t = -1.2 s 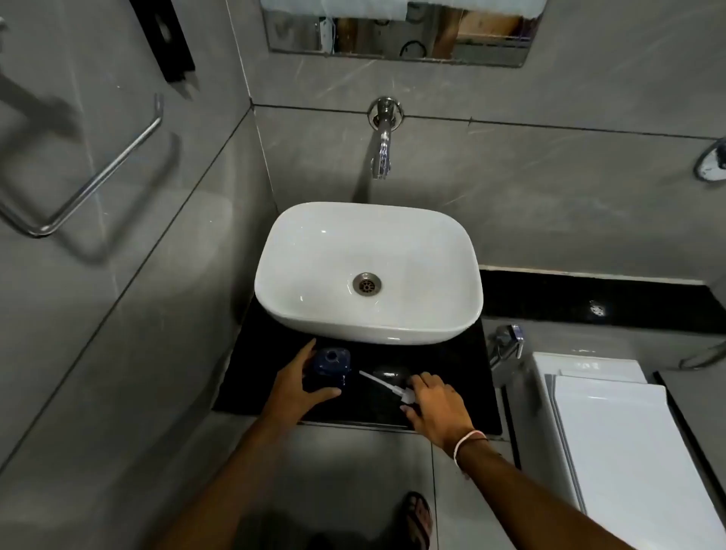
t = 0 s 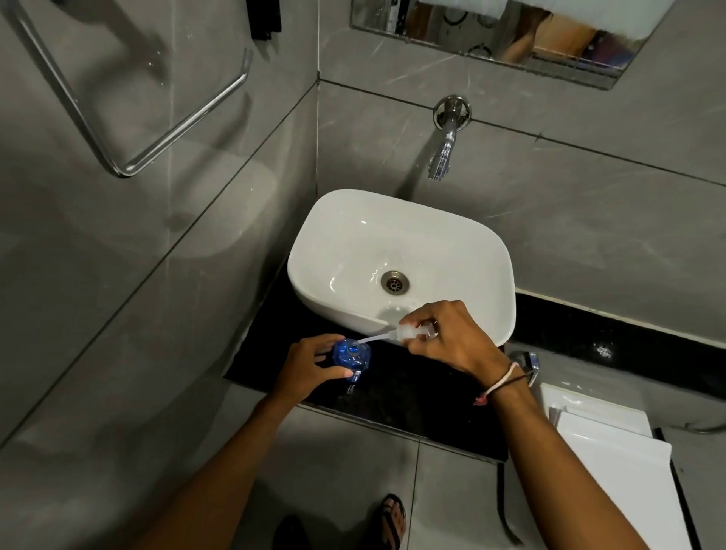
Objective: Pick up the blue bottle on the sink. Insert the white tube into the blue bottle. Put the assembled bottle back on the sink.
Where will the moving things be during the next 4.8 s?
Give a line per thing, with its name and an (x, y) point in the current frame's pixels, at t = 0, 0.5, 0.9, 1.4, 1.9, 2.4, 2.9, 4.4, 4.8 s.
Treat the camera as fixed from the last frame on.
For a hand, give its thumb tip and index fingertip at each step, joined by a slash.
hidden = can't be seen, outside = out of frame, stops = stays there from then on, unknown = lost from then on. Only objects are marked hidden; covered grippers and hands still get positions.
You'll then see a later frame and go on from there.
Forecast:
white pump with tube: (402, 332) (394, 328) (364, 341) (358, 348) (353, 344) (355, 343) (356, 345) hidden (355, 346)
right hand: (414, 340)/(407, 330) (398, 338)/(389, 328) (366, 347)/(364, 340) (367, 369)/(346, 331) (351, 364)/(349, 322) (347, 372)/(349, 322) (350, 370)/(352, 306) (361, 346)/(355, 345) (360, 355)/(351, 333)

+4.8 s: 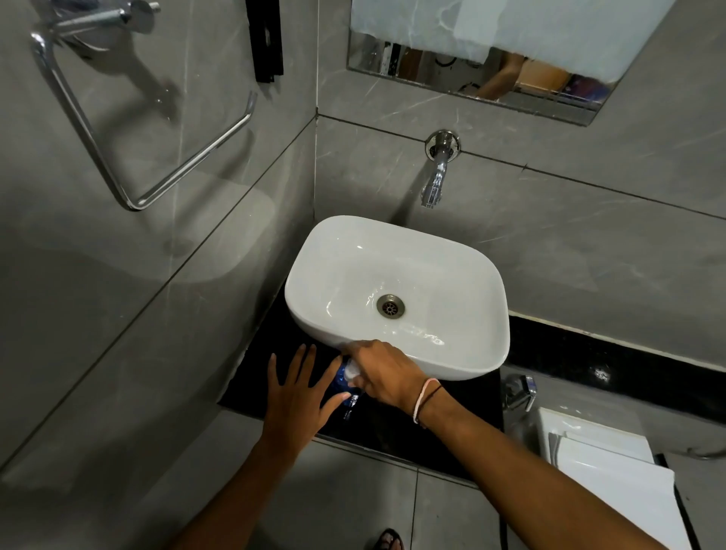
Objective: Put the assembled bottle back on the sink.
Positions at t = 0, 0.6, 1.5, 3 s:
right hand: (356, 379)/(347, 357) (349, 379)/(337, 345) (355, 376)/(343, 353) (369, 394)/(372, 377)

